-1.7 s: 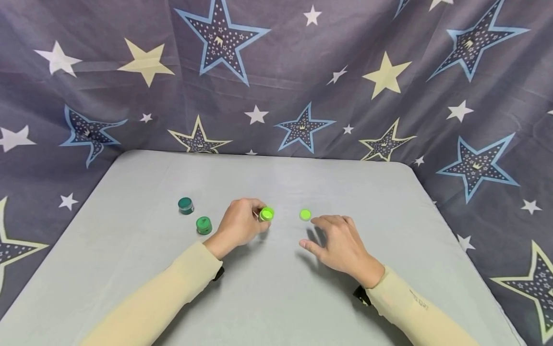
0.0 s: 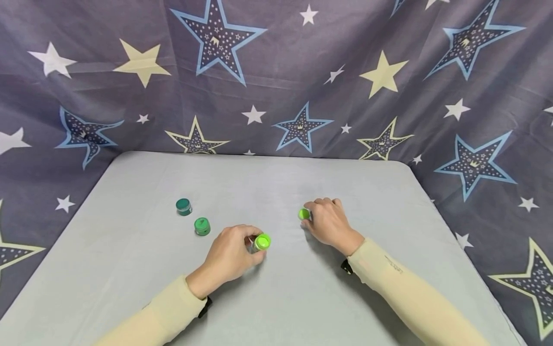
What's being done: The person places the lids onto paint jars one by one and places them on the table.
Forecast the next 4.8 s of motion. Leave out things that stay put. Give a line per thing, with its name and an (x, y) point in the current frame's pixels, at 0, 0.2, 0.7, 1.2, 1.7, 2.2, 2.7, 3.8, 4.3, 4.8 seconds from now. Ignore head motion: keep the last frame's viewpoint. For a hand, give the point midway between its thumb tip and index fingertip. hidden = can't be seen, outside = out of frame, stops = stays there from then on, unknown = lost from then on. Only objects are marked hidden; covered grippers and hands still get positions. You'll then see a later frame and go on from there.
small jar of lime green paint: (262, 243) (261, 244) (262, 246) (265, 246) (266, 245) (268, 247) (270, 247) (271, 250) stops
lime green jar lid: (304, 214) (304, 213) (303, 215) (302, 217) (299, 224) (294, 233) (288, 239) (279, 248) stops
left hand: (258, 246) (257, 247) (258, 248) (261, 248) (263, 248) (264, 249) (266, 249) (269, 252) stops
right hand: (297, 214) (296, 216) (297, 220) (294, 218) (289, 227) (284, 235) (278, 241) (270, 249) (270, 252) (273, 253)

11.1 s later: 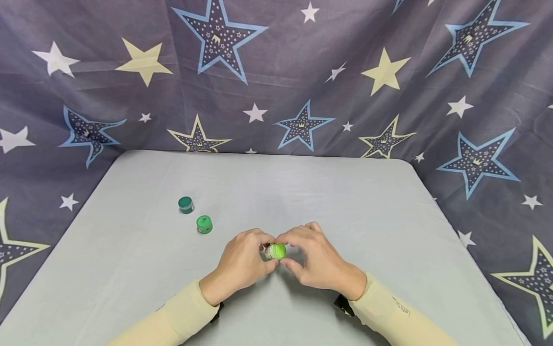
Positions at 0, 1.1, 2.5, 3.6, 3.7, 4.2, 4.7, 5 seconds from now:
small jar of lime green paint: (270, 252) (271, 253) (271, 252) (270, 252) (268, 250) (256, 240) (239, 226) (230, 222)
lime green jar lid: (279, 251) (280, 250) (279, 250) (278, 249) (275, 247) (260, 236) (241, 221) (231, 217)
left hand: (272, 253) (272, 253) (272, 255) (271, 254) (268, 252) (253, 241) (236, 226) (228, 222)

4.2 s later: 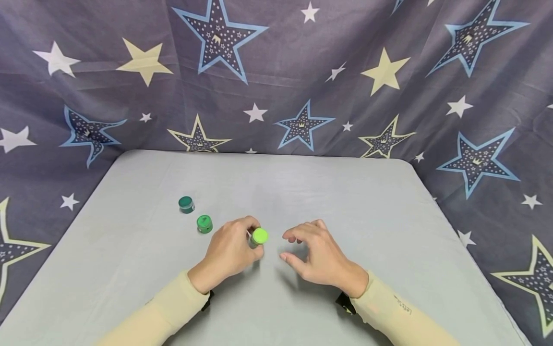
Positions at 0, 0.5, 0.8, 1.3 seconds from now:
small jar of lime green paint: (257, 239) (239, 226) (230, 222) (227, 226)
lime green jar lid: (260, 235) (242, 221) (231, 217) (228, 222)
left hand: (253, 240) (237, 225) (228, 222) (221, 224)

